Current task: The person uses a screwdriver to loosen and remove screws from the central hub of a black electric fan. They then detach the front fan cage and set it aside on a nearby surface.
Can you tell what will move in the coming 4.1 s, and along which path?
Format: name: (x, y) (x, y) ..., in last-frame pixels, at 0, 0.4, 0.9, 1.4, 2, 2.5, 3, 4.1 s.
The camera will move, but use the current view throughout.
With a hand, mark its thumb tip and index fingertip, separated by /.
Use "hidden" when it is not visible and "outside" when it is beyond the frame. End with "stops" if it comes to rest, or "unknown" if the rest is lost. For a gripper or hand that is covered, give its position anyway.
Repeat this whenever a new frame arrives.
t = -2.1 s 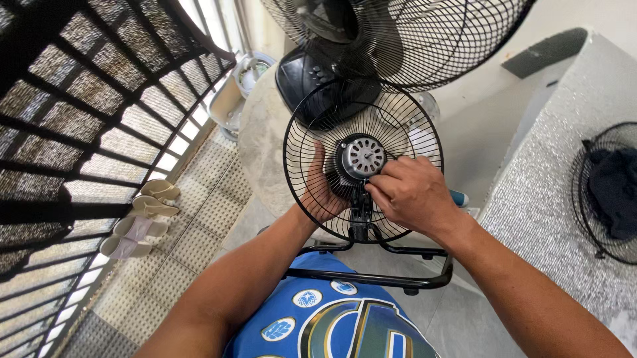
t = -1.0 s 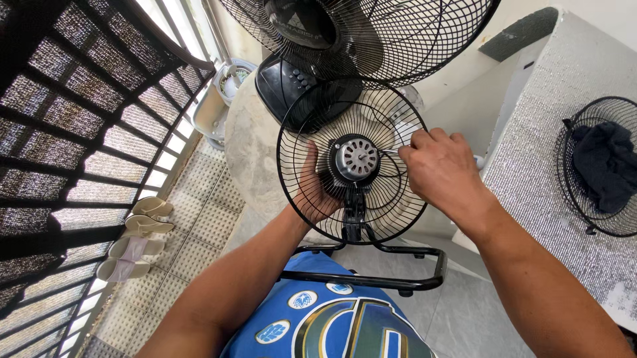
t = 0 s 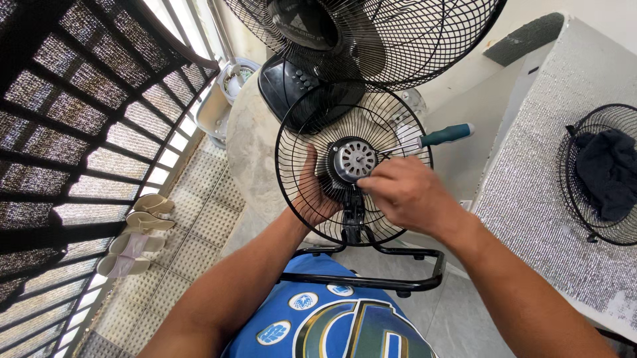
right hand: (370, 192)/(364, 186) (356, 198)/(355, 188) (352, 198)/(355, 192) (352, 199)/(354, 191) (357, 195)/(357, 189) (362, 197)/(351, 188) (366, 198)/(357, 189) (370, 200)/(360, 194)

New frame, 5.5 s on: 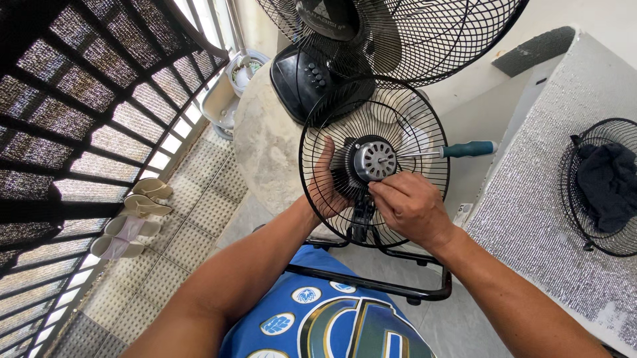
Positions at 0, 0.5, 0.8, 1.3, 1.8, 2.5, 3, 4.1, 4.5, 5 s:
small black fan with exposed motor: (373, 166) (371, 165) (368, 165) (362, 163) (360, 162) (365, 164) stops
teal-handled screwdriver: (450, 151) (450, 151) (450, 151) (446, 139) (476, 141) (431, 166) (413, 165) stops
right hand: (372, 192)/(373, 186) (371, 193)/(373, 186) (425, 165)/(432, 157) (462, 140)/(480, 122) (495, 146)/(528, 115) (435, 172)/(460, 140) (417, 172)/(435, 139) (413, 170)/(429, 138) (409, 173)/(426, 140) (411, 176)/(426, 140)

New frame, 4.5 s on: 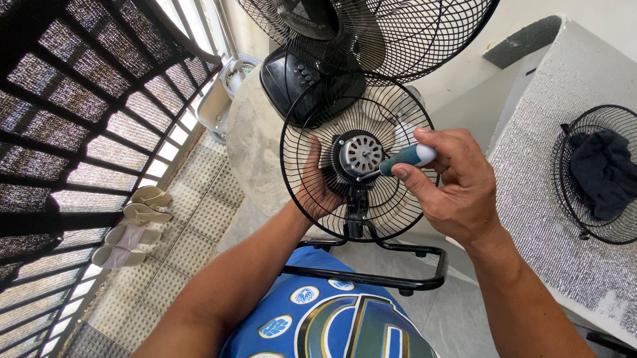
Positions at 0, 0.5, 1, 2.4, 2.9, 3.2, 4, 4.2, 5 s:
teal-handled screwdriver: (394, 163) (395, 163) (402, 166) (408, 170) (400, 171) stops
left hand: (307, 136)/(360, 147) (309, 136)/(362, 148) (315, 136)/(368, 152) (327, 146)/(362, 158) stops
right hand: (398, 171)/(413, 137) (400, 173)/(413, 138) (404, 178)/(412, 146) (420, 182)/(418, 148) (398, 182)/(403, 140) (416, 180)/(413, 138) (405, 176)/(402, 132) (402, 180)/(402, 130) (419, 179)/(419, 137)

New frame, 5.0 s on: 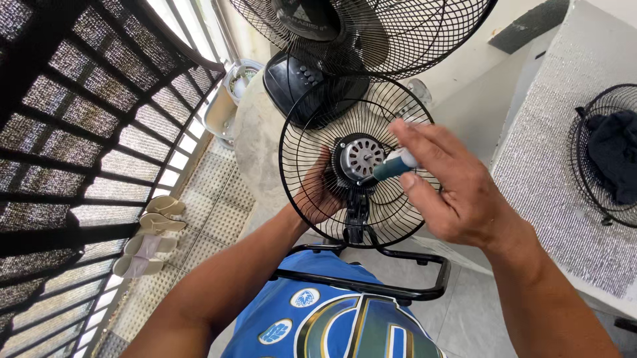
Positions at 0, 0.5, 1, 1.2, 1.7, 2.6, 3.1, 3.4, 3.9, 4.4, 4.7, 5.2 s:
teal-handled screwdriver: (386, 169) (385, 171) (383, 174) (383, 171) (393, 164) (385, 130) (385, 133) (385, 131) (384, 129) (382, 126) (379, 129) (384, 127)
left hand: (321, 145)/(361, 157) (322, 146)/(361, 160) (322, 145)/(361, 159) (322, 143)/(362, 158) (324, 147)/(359, 163) (309, 138)/(360, 154) stops
right hand: (407, 175)/(401, 132) (397, 178)/(389, 135) (387, 174)/(392, 134) (402, 179)/(399, 129) (407, 165)/(414, 131) (411, 134)/(401, 103) (414, 136)/(400, 109) (412, 136)/(400, 108) (412, 131)/(396, 106) (404, 127)/(398, 90) (397, 126)/(389, 88) (404, 135)/(396, 90)

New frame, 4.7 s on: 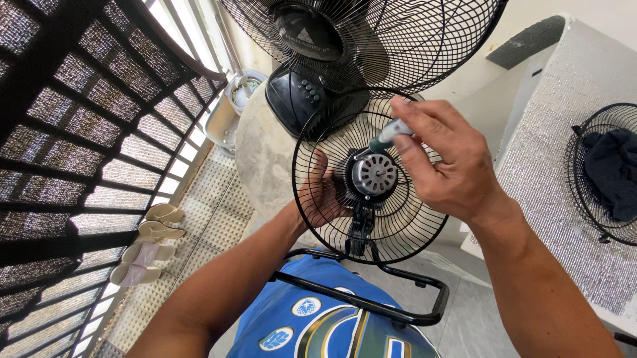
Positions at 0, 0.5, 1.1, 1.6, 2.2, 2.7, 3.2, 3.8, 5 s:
small black fan with exposed motor: (372, 180) (370, 179) (368, 183) (366, 187) (365, 189) (377, 191) (383, 194) (371, 188) (355, 176)
teal-handled screwdriver: (382, 140) (387, 139) (393, 134) (390, 142) (390, 148) (411, 151) (417, 152) (415, 143) (437, 153)
left hand: (315, 149)/(363, 162) (315, 145)/(366, 162) (319, 141)/(367, 166) (319, 143)/(363, 170) (320, 146)/(366, 174) (330, 149)/(378, 176) (334, 153)/(381, 177) (321, 146)/(368, 172) (308, 134)/(355, 153)
right hand: (399, 138)/(392, 101) (407, 147)/(398, 104) (401, 148)/(407, 96) (386, 149)/(394, 108) (388, 151)/(392, 115) (420, 158)/(424, 109) (416, 163)/(422, 120) (417, 154)/(424, 117) (452, 168)/(450, 135)

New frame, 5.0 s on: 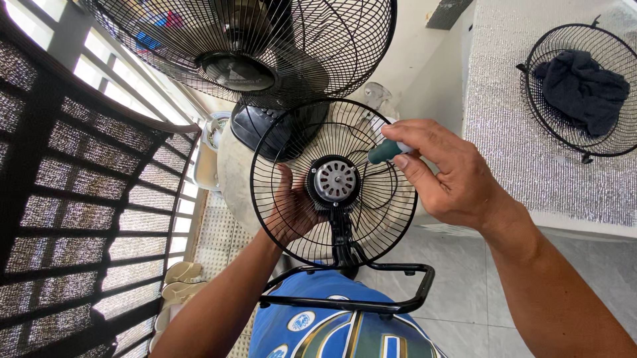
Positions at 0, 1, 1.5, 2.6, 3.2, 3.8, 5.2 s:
right hand: (402, 161)/(387, 133) (400, 159)/(375, 134) (399, 161)/(378, 137) (380, 167)/(370, 138) (379, 160)/(369, 120) (376, 149)/(370, 109) (392, 146)/(378, 107)

